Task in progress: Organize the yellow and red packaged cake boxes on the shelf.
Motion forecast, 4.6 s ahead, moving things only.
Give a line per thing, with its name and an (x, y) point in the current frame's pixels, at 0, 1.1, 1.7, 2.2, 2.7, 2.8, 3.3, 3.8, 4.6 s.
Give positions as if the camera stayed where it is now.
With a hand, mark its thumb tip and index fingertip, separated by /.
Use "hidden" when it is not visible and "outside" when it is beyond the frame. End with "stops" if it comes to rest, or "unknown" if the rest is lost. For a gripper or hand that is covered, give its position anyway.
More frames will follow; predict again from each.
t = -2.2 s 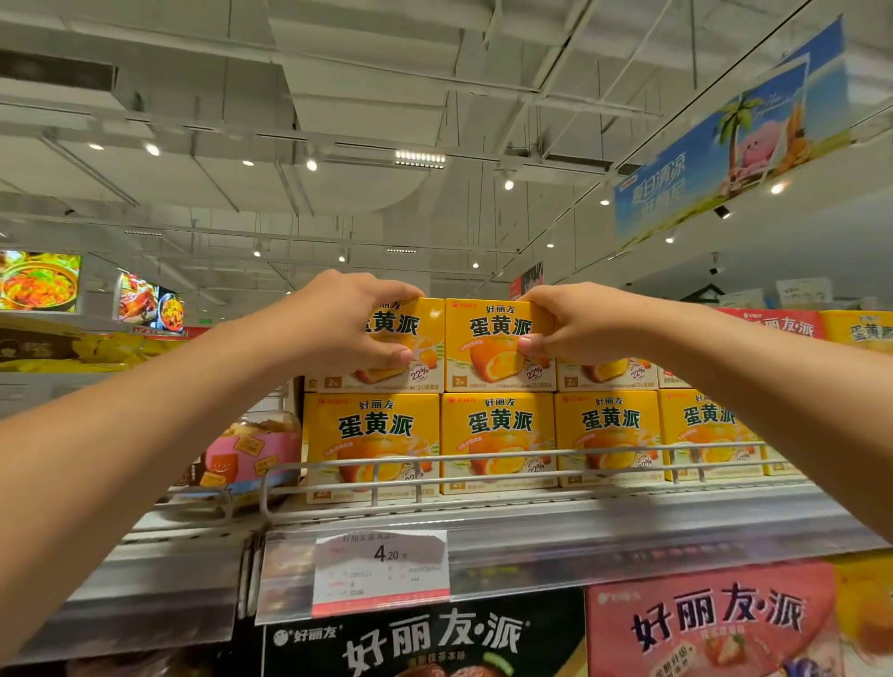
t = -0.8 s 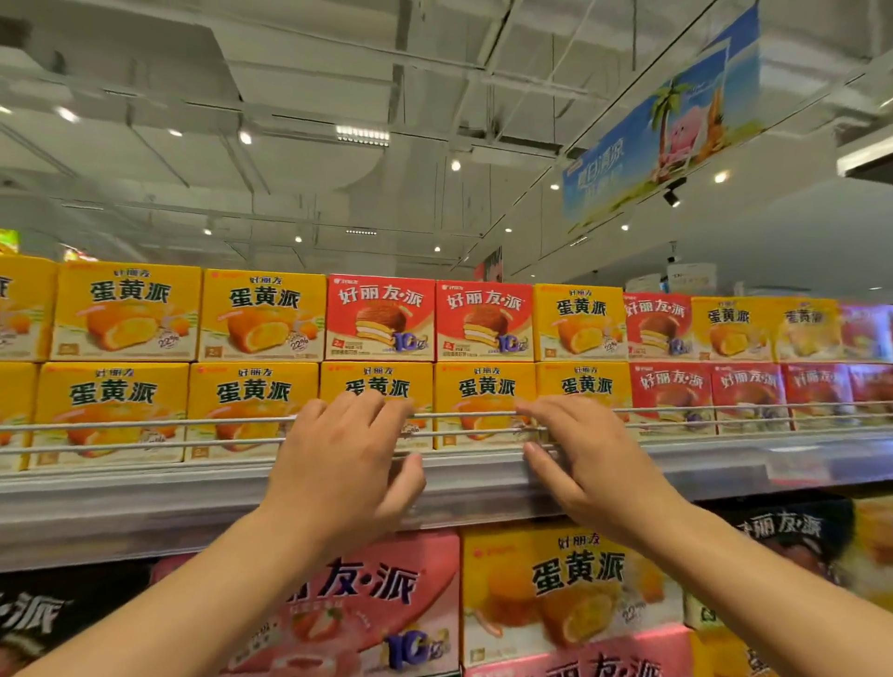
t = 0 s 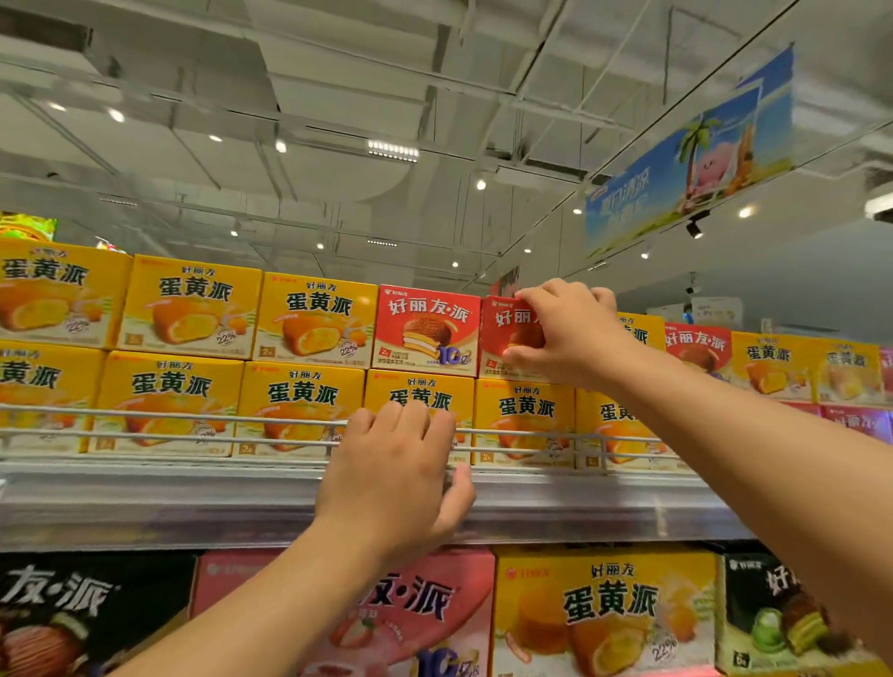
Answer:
small red choco pie box: (522, 338) (875, 455) outside outside (852, 304) (832, 309) (790, 355) (774, 366) (777, 358)
small yellow egg yolk pie box: (772, 366) (772, 366) (772, 366) (838, 339) (766, 310) (760, 315) (753, 344) (756, 373) (717, 387)
left hand: (461, 471)/(435, 449) (749, 444)/(730, 421) (795, 389)/(750, 323) (843, 359)/(840, 288) (775, 340)/(749, 248) (781, 345)/(731, 251) (774, 369)/(723, 278) (782, 396)/(722, 306) (716, 424)/(678, 296)
right hand: (496, 349)/(514, 291) outside/(880, 386) outside outside (818, 311)/(807, 252) (799, 313)/(786, 258) (755, 352)/(745, 318) (740, 367)/(725, 344) (716, 395)/(690, 327)

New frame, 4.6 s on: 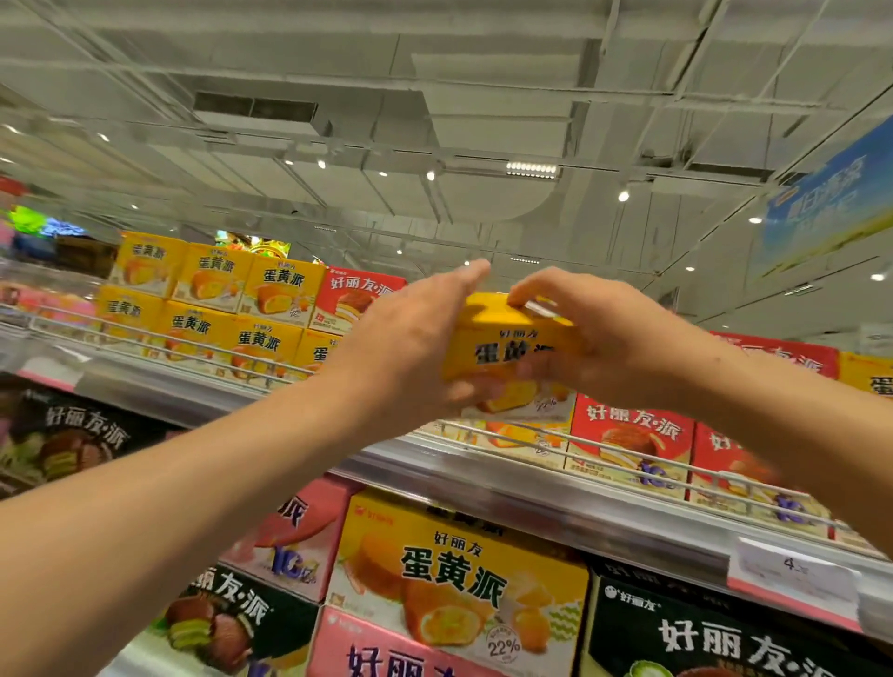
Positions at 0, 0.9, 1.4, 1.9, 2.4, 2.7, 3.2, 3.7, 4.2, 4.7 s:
small yellow egg yolk pie box: (511, 356) (446, 270) (446, 290) (438, 310) (438, 321) stops
small red choco pie box: (356, 302) (356, 302) (356, 302) (356, 302) (343, 295) (315, 276) (503, 422) (670, 489) outside outside
small yellow egg yolk pie box: (868, 377) (868, 377) (868, 377) (868, 377) (868, 377) (868, 377) (868, 377) (868, 377) (868, 377) outside
left hand: (502, 393)/(483, 263) (259, 364)/(253, 380) (260, 366)/(260, 379) (258, 366)/(260, 376) (251, 365)/(252, 376) (245, 364)/(248, 378) (402, 381)/(429, 333) (465, 406)/(451, 373) outside outside
right hand: (516, 366)/(505, 296) (447, 271)/(441, 225) (440, 283)/(441, 254) (383, 293)/(408, 256) (334, 310)/(350, 263) (310, 297)/(328, 230) (497, 465)/(501, 357) (668, 528)/(666, 411) outside outside

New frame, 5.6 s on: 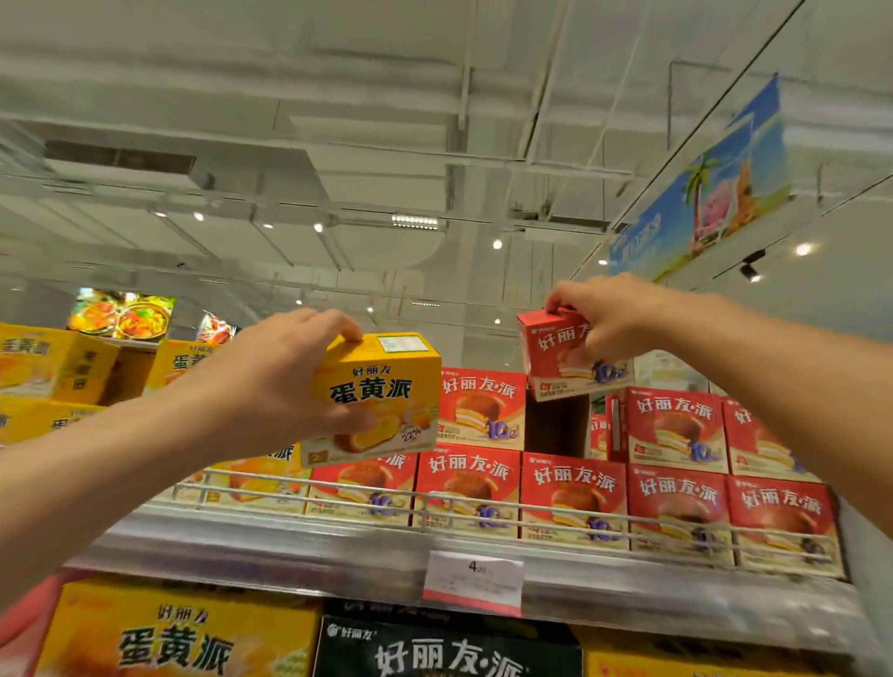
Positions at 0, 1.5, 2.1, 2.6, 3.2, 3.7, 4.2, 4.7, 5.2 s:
small yellow egg yolk pie box: (370, 398) (129, 434) (69, 302) (94, 315) (95, 310) (117, 368) (136, 371) stops
left hand: (374, 421)/(367, 335) (107, 476)/(125, 335) outside outside (45, 352)/(61, 333) (33, 348)/(61, 317) (21, 324)/(56, 299) outside outside
right hand: (562, 361)/(548, 313) (140, 452)/(120, 390) (90, 309)/(67, 268) (111, 312)/(89, 277) (109, 308)/(95, 273) (117, 360)/(129, 334) (131, 362)/(149, 336) stops

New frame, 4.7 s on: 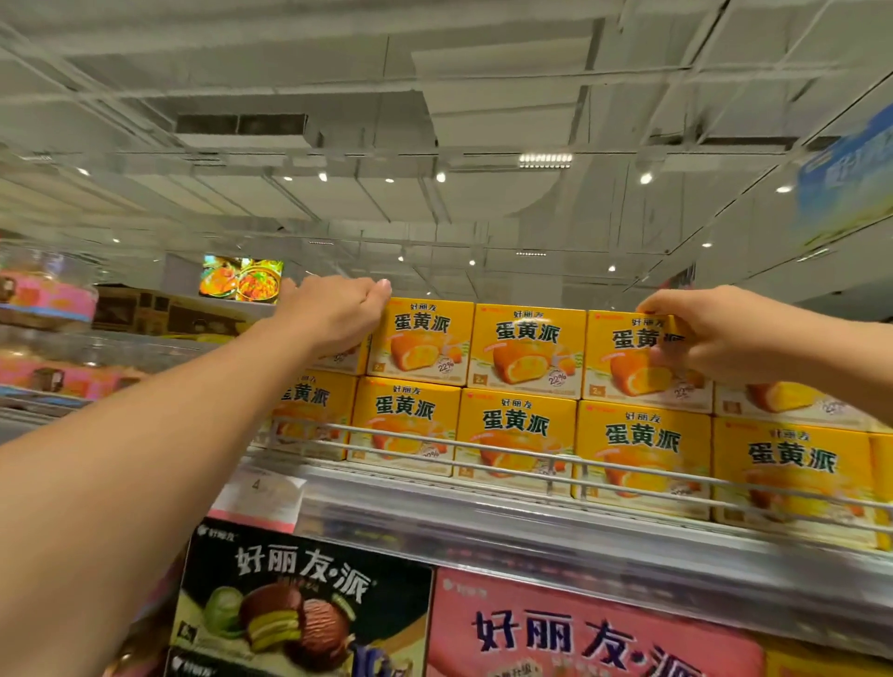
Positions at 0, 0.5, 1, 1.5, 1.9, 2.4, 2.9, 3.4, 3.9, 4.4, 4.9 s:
large yellow egg yolk pie box: (830, 662) (830, 662) (830, 662) (830, 662) (830, 662) outside outside outside outside outside outside
large pink strawberry pie box: (593, 631) (593, 631) (593, 631) (593, 631) (593, 631) (593, 631) (593, 631) (570, 666) outside outside outside
left hand: (381, 281)/(372, 295) (395, 285)/(380, 305) (636, 446)/(614, 404) (721, 537)/(683, 471) outside outside/(642, 606) outside/(648, 607) outside/(602, 599) outside/(635, 649) outside outside
right hand: (645, 349)/(630, 312) (646, 351)/(631, 313) (746, 409)/(733, 346) outside outside outside outside outside outside unknown

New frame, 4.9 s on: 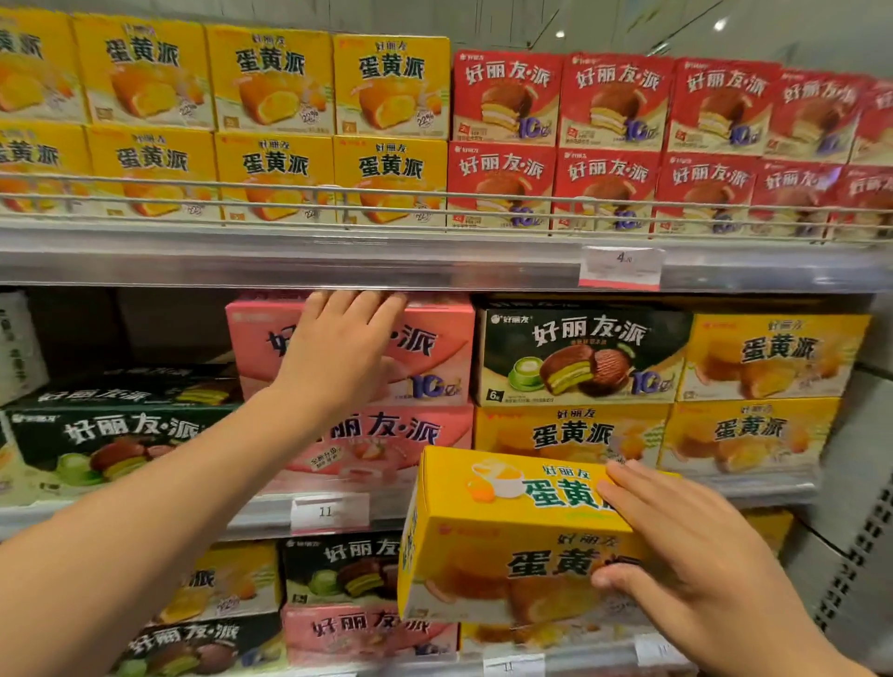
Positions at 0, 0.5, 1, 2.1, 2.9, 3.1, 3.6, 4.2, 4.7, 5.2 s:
large yellow egg yolk pie box: (537, 540) (548, 525) (566, 500) (753, 511) (736, 543) (745, 520) (691, 397) (590, 369) (573, 362) (564, 354)
large pink strawberry pie box: (352, 350) (363, 348) stops
large dark green matcha pie box: (582, 355) (582, 355) (582, 355) (586, 354) (560, 413) (509, 441) (422, 495) (444, 539) (502, 498) (500, 492)
left hand: (389, 375)/(390, 300) (411, 366)/(415, 288) (524, 508)/(505, 400) (605, 371)/(575, 320) (558, 467)/(537, 370) (502, 516)/(479, 407) (419, 585)/(392, 479) (466, 598)/(453, 473) (529, 540)/(517, 435) (502, 559)/(484, 460)
right hand: (594, 571)/(596, 484) (602, 556)/(604, 477) (613, 539)/(631, 460) (836, 544)/(767, 439) (833, 599)/(769, 473) (850, 573)/(799, 445) (776, 419)/(756, 303) (624, 373)/(644, 301) (599, 348)/(638, 337) (625, 351)/(631, 310)

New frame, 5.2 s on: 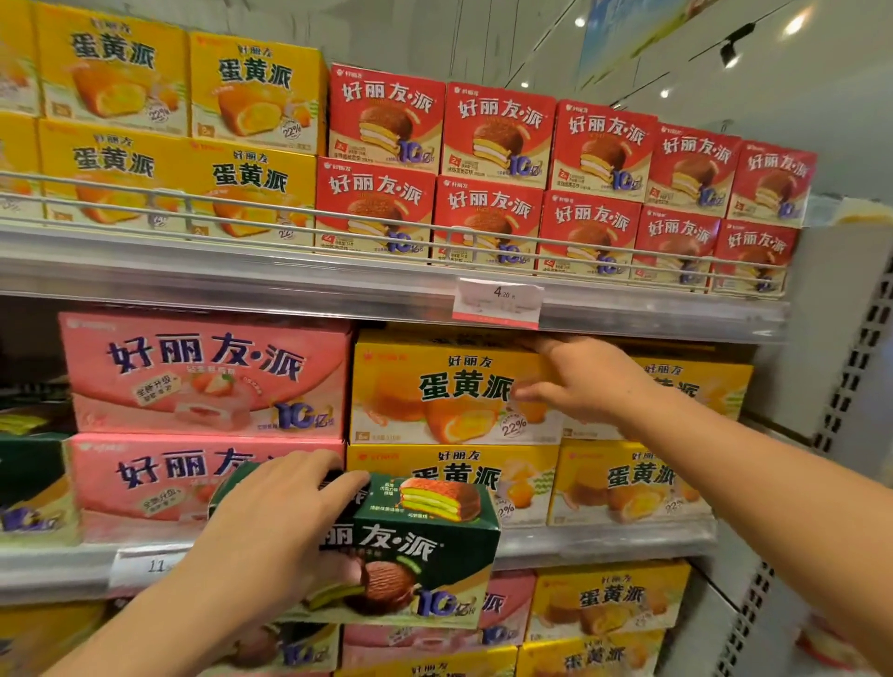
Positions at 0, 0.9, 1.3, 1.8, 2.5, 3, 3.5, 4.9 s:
large dark green matcha pie box: (356, 544) (358, 531) (140, 569) outside outside outside outside outside
left hand: (335, 630)/(340, 507) (371, 568)/(366, 458) (136, 622)/(146, 482) outside outside outside outside outside
right hand: (510, 389)/(525, 347) (485, 424)/(494, 360) (188, 591)/(196, 478) outside outside outside outside/(8, 297) outside/(55, 347)

